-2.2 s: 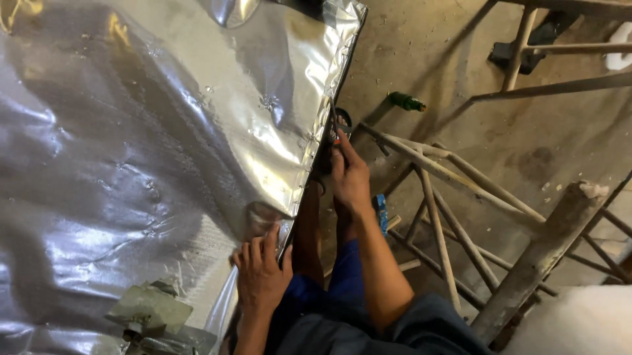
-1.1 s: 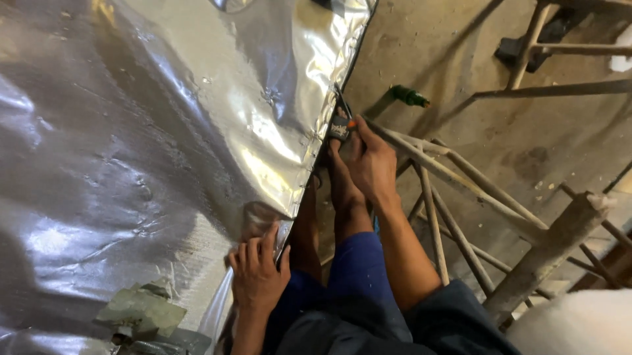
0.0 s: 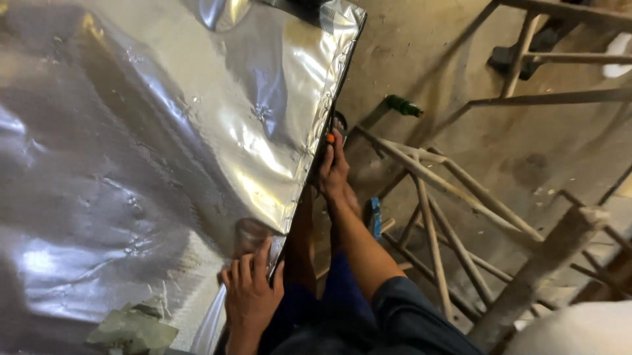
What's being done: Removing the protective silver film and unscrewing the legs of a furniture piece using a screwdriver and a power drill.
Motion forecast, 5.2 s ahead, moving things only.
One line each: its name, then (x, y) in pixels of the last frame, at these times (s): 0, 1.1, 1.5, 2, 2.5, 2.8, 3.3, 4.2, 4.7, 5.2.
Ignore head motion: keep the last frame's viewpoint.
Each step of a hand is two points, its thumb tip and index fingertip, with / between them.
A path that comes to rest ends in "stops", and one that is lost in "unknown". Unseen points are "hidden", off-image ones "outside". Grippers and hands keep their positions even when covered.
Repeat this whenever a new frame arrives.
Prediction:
screwdriver with orange and black handle: (331, 138) (363, 109) (354, 120) (359, 118) (363, 112) (361, 111) stops
right hand: (332, 148)/(337, 131) (365, 118)/(363, 101) (355, 125)/(355, 110) (361, 127)/(359, 109) (364, 123)/(363, 105) (366, 125)/(361, 107) (377, 131)/(364, 105) (375, 130)/(362, 107) (377, 130)/(361, 106) (371, 123)/(361, 105)

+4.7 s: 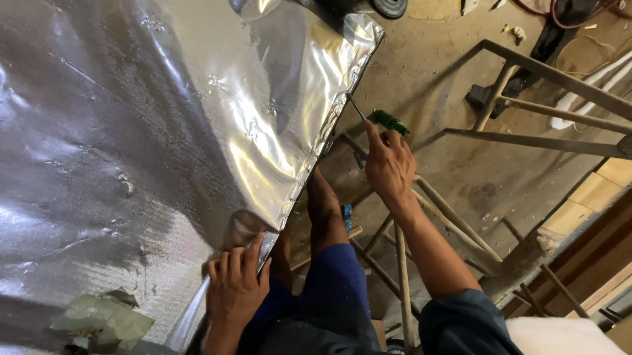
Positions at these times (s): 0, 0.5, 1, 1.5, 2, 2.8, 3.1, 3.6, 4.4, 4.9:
screwdriver with orange and black handle: (367, 124) (368, 122) (355, 127) (361, 131) (361, 133) (317, 247) (300, 227) (313, 203) (272, 258) (299, 231)
left hand: (268, 259)/(259, 235) (268, 260)/(260, 235) (268, 256)/(260, 233) (269, 259)/(260, 233) (269, 259)/(258, 235) (260, 263)/(268, 247) (260, 264)/(274, 247) (270, 262)/(279, 249) (256, 265)/(267, 246) (256, 274)/(268, 252)
right hand: (380, 146)/(369, 121) (376, 139)/(369, 119) (353, 139)/(358, 121) (359, 139)/(362, 122) (370, 135)/(364, 141) (317, 246)/(321, 266) (300, 223)/(302, 245) (306, 210)/(326, 216) (292, 218)/(275, 245) (309, 207)/(302, 231)

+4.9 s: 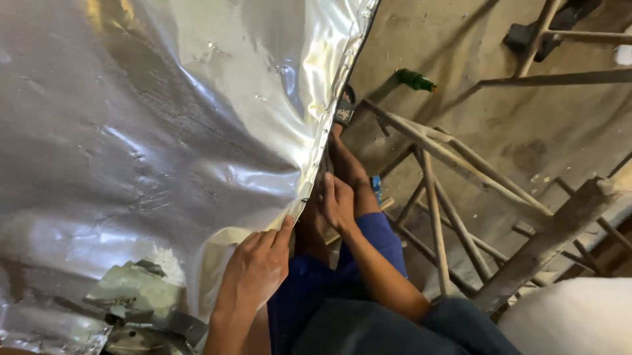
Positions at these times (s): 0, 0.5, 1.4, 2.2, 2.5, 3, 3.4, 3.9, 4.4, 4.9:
screwdriver with orange and black handle: (321, 198) (333, 138) (355, 84) (401, 156) (419, 80) (404, 28) (396, 32) (384, 35) (374, 41) (358, 59)
left hand: (279, 243)/(289, 220) (283, 240)/(292, 220) (274, 246)/(289, 223) (332, 207)/(301, 176) (360, 95)/(351, 29) (350, 82)/(336, 33) (349, 73)/(335, 32) (344, 77)/(336, 37) stops
right hand: (329, 173)/(324, 198) (338, 121)/(324, 151) (349, 78)/(357, 97) (400, 159)/(395, 174) (421, 86)/(421, 62) (406, 38)/(401, 18) (394, 46)/(394, 25) (378, 52)/(384, 27) (376, 45)/(375, 40) (366, 36)/(355, 51)

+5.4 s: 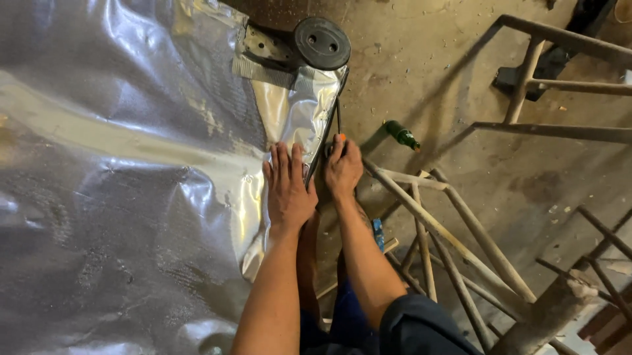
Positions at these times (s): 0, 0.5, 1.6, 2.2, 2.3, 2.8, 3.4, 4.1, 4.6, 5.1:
screwdriver with orange and black handle: (341, 137) (407, 146) (352, 134) (346, 155) (347, 155) (352, 150) (333, 146) (342, 170) (340, 160) (323, 158)
right hand: (339, 136)/(342, 146) (422, 126)/(405, 127) (355, 149)/(350, 134) (353, 153)/(348, 139) (354, 153)/(348, 139) (355, 142)/(349, 132) (332, 150)/(332, 137) (348, 167)/(347, 149) (344, 162)/(337, 145) (325, 160)/(329, 144)

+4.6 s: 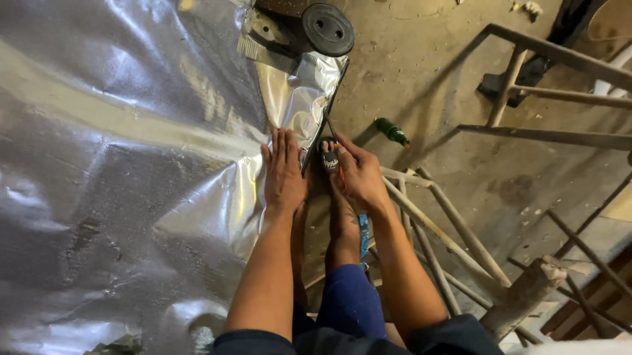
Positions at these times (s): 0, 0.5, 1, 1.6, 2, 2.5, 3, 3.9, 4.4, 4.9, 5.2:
screwdriver with orange and black handle: (337, 150) (319, 149) (383, 132) (358, 142) (439, 104) hidden hidden outside outside outside outside
left hand: (307, 158)/(290, 132) (307, 169)/(285, 132) (307, 165)/(287, 131) (311, 163)/(292, 130) (330, 183)/(295, 153) outside unknown
right hand: (341, 152)/(334, 136) (321, 152)/(325, 136) (390, 131)/(372, 134) (356, 151)/(363, 144) (441, 101)/(446, 126) outside unknown

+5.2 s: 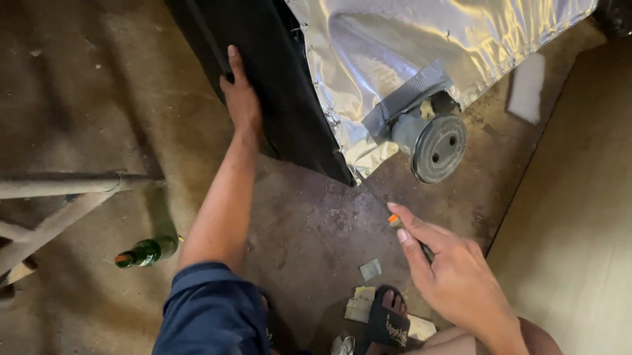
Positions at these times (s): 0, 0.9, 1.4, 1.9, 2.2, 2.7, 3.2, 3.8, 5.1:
screwdriver with orange and black handle: (394, 219) (391, 202) (367, 225) (333, 191) (392, 225) (416, 210) (415, 200) (407, 199) (415, 219)
left hand: (233, 51)/(228, 65) (245, 53)/(232, 57) (245, 43)/(237, 60) (243, 43)/(245, 55) (244, 22)/(221, 36) (338, 38)/(253, 10) (333, 30)/(255, 3) (333, 33)/(260, 7) (356, 45)/(262, 10)
right hand: (403, 238)/(390, 208) (399, 217)/(395, 210) (366, 242)/(370, 214) (334, 196)/(322, 198) (392, 226)/(373, 223) (422, 225)/(422, 200) (421, 216)/(417, 190) (406, 213)/(405, 191) (422, 234)/(413, 207)

